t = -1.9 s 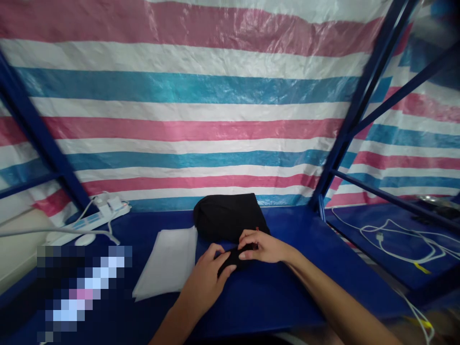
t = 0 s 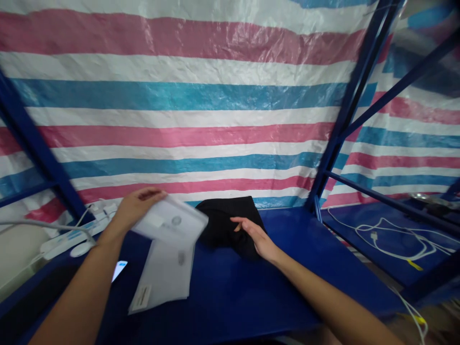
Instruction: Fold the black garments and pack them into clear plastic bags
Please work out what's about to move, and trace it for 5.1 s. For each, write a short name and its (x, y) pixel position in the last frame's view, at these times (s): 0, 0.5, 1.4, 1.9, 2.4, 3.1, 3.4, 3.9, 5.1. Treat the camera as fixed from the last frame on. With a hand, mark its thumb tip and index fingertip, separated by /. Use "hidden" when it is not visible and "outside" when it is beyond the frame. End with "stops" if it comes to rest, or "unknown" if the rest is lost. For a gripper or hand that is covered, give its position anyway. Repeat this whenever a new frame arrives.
black folded garment: (244, 244) (233, 242) (238, 236) (231, 244) (248, 235) (243, 235) (237, 232) (244, 222) (223, 232)
clear plastic bag: (171, 222) (217, 214) (227, 215) (225, 218) (227, 214) (221, 216) (221, 216) (234, 218) (216, 232)
left hand: (166, 194)/(163, 192) (227, 224)/(231, 225) (226, 229)/(228, 225) (228, 231)/(233, 232) (214, 220)/(217, 221) (211, 227)/(219, 224) (217, 230)/(227, 217) (245, 253)/(256, 234) (222, 223)/(222, 219)
right hand: (245, 223)/(232, 220) (235, 232)/(228, 223) (242, 225)/(238, 223) (235, 233)/(233, 232) (254, 215)/(252, 214) (250, 220)/(247, 220) (246, 218)/(244, 215) (255, 211)/(255, 204) (237, 232)/(234, 221)

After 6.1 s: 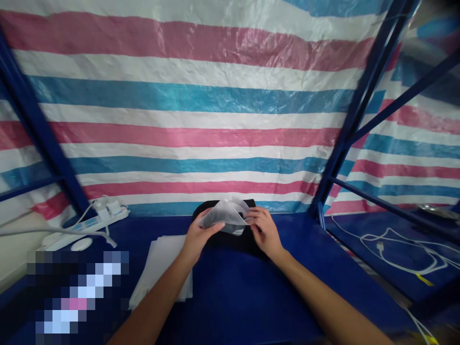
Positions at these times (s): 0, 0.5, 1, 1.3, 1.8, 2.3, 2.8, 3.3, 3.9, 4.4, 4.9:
black folded garment: (229, 226) (234, 235) (236, 241) (234, 231) (229, 234) (130, 225) (118, 219) (124, 218) stops
clear plastic bag: (227, 218) (234, 227) (240, 228) (235, 229) (230, 233) (132, 224) (119, 217) (125, 215) stops
black folded garment: hidden hidden hidden hidden hidden (225, 227) (225, 227) (224, 230) (234, 231) (243, 255) (235, 227)
left hand: (223, 224)/(215, 209) (226, 228)/(229, 228) (232, 238)/(234, 241) (222, 225)/(221, 229) (219, 223)/(221, 226) (123, 210)/(120, 221) (113, 228)/(108, 227) (202, 242)/(210, 233) (208, 232)/(216, 228) (212, 255)/(218, 248) (215, 218)/(215, 212)
right hand: (251, 225)/(246, 227) (255, 226)/(240, 219) (239, 240)/(232, 237) (253, 217)/(249, 217) (255, 217)/(251, 212) (251, 220)/(249, 212) (247, 225)/(245, 219) (237, 248)/(235, 238) (263, 236)/(258, 233) (282, 252)/(271, 247) (260, 216)/(262, 212)

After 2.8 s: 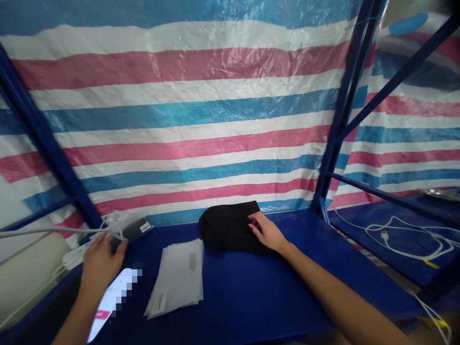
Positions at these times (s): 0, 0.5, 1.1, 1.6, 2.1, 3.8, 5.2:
black folded garment: (230, 230) (230, 233) (240, 233) (249, 256) (241, 230) (228, 294) (233, 284)
left hand: (126, 240)/(122, 239) (209, 246)/(216, 237) (215, 236)/(222, 232) (220, 257)/(225, 250) (220, 222)/(220, 217) (217, 328)/(224, 287) (233, 266)/(225, 264)
right hand: (251, 226)/(249, 220) (244, 249)/(241, 239) (268, 236)/(263, 233) (286, 249)/(276, 245) (264, 216)/(265, 212) (245, 310)/(244, 314) (241, 267)/(237, 250)

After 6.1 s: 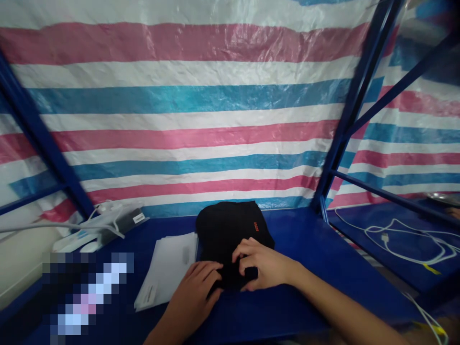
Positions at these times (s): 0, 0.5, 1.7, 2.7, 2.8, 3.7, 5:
black folded garment: (230, 270) (232, 259) (230, 262) (234, 267) (234, 265) (228, 295) (240, 249)
clear plastic bag: (169, 269) (169, 269) (169, 269) (169, 269) (169, 269) (169, 269) (234, 222)
left hand: (215, 288)/(222, 285) (227, 258)/(229, 268) (221, 264)/(228, 259) (220, 270)/(227, 259) (221, 268)/(227, 257) (193, 235)/(194, 231) (235, 233)/(238, 234)
right hand: (245, 294)/(247, 281) (242, 265)/(235, 252) (239, 276)/(236, 259) (237, 255)/(243, 263) (236, 250)/(237, 255) (224, 282)/(228, 282) (245, 238)/(237, 232)

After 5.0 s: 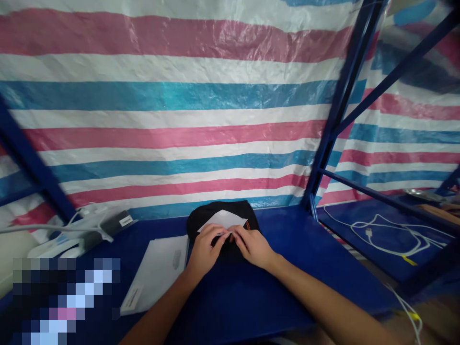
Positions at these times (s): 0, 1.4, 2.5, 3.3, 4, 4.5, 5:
black folded garment: (231, 249) (242, 238) (243, 239) (239, 232) (236, 234) (242, 230) (231, 240)
clear plastic bag: (223, 222) (220, 223) (221, 229) (223, 223) (222, 224) (229, 226) (226, 243)
left hand: (226, 233)/(229, 235) (200, 223)/(200, 221) (214, 245)/(230, 239) (208, 232)/(219, 225) (221, 244)/(230, 231) (241, 261)/(256, 244) (229, 233)/(218, 214)
right hand: (236, 238)/(228, 232) (252, 222)/(247, 218) (246, 227)/(241, 224) (253, 218)/(251, 205) (243, 227)/(242, 206) (257, 213)/(260, 198) (249, 220)/(250, 204)

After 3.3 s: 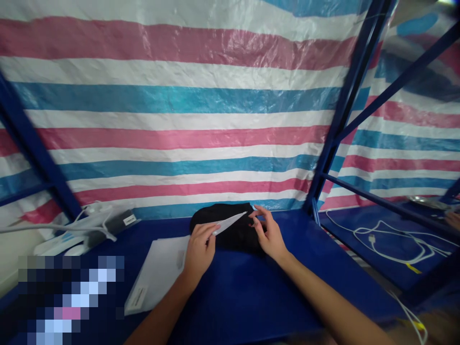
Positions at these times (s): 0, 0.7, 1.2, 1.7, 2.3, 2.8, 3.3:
black folded garment: (242, 234) (239, 236) (245, 232) (234, 242) (218, 241) (219, 240) (220, 247)
clear plastic bag: (228, 224) (226, 225) (232, 228) (230, 245) (216, 241) (218, 242) (219, 247)
left hand: (211, 233)/(222, 227) (223, 246)/(233, 232) (244, 263)/(259, 246) (232, 235)/(221, 216) (223, 229)/(217, 218) (225, 230)/(221, 226) (220, 228)/(222, 231)
right hand: (256, 220)/(255, 207) (246, 229)/(246, 208) (259, 216)/(263, 201) (252, 222)/(252, 206) (241, 233)/(235, 224) (237, 237)/(235, 233) (233, 251)/(238, 251)

